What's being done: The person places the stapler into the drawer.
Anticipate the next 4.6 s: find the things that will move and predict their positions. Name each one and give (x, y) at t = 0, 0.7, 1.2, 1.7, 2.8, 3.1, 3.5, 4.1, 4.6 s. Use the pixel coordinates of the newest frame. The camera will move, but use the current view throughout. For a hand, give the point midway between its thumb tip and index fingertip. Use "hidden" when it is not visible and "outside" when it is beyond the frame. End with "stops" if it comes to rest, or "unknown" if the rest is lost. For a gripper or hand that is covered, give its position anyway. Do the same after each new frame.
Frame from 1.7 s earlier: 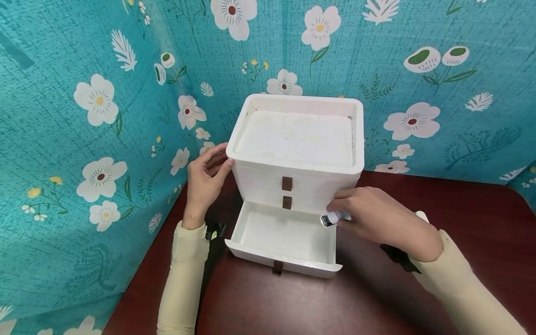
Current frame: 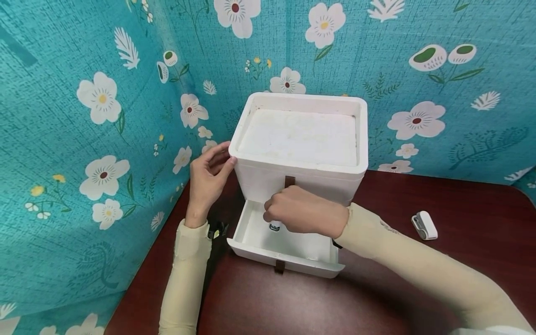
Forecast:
right hand: (287, 217) (279, 220) (276, 224) (276, 226) (274, 227) (274, 227) (277, 229) (291, 226) (302, 222)

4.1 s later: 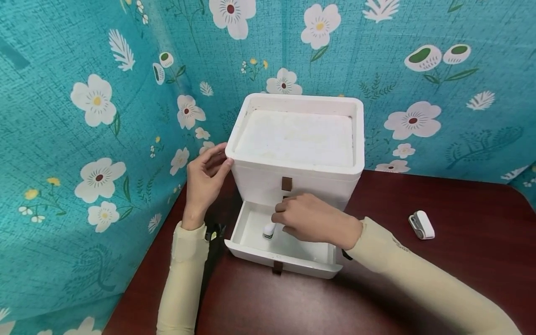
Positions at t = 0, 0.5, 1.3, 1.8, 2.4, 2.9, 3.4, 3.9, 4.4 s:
right hand: (288, 227) (299, 223) (329, 225) (347, 218) (370, 213) (389, 213) (404, 212) (413, 212) (425, 212)

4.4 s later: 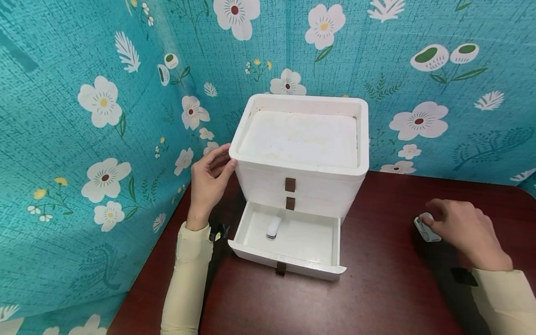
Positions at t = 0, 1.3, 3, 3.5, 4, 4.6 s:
small white stapler: (427, 227) (426, 227) (414, 220) (406, 220) (390, 217) (370, 217)
right hand: (431, 214) (435, 222) (423, 215) (412, 215) (397, 216) (377, 218)

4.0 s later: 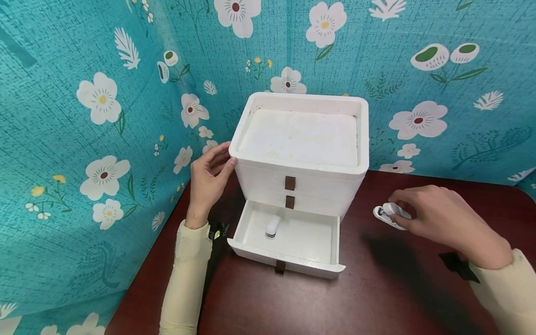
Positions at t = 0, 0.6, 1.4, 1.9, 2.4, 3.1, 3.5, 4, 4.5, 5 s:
small white stapler: (391, 215) (371, 214) (347, 220) (331, 227) (320, 231) (310, 233) (306, 235) (303, 236) stops
right hand: (396, 215) (377, 216) (353, 220) (341, 223) (329, 225) (320, 225) (315, 227) stops

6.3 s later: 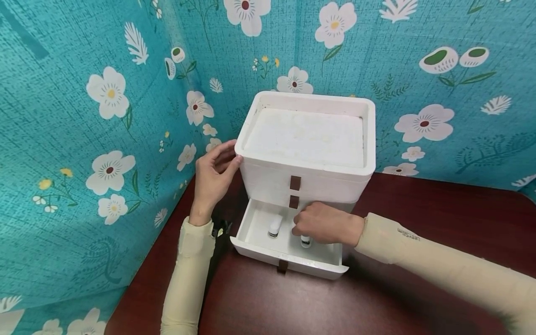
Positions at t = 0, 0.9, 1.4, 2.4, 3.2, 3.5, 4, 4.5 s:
right hand: (314, 232) (313, 235) (313, 236) (316, 235) (324, 242) (325, 245) (332, 248) (340, 252)

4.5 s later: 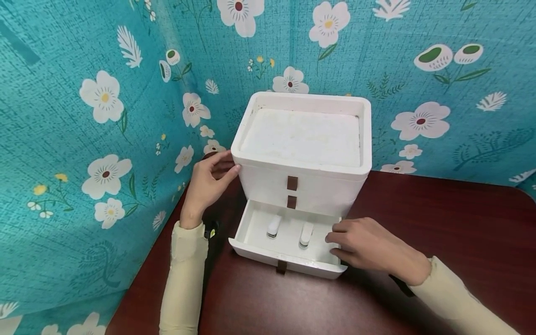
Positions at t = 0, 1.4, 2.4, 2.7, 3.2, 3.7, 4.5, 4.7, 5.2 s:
white plastic drawer with brown tab: (287, 241) (287, 241) (289, 242) (289, 242) (289, 242) (291, 237) (292, 227) (293, 224) (294, 220)
left hand: (242, 160) (244, 212) (238, 244) (238, 246) (238, 247) (241, 242) (246, 228) (247, 222) (250, 214)
right hand: (338, 251) (346, 268) (348, 275) (350, 275) (350, 275) (350, 268) (347, 250) (349, 246) (350, 237)

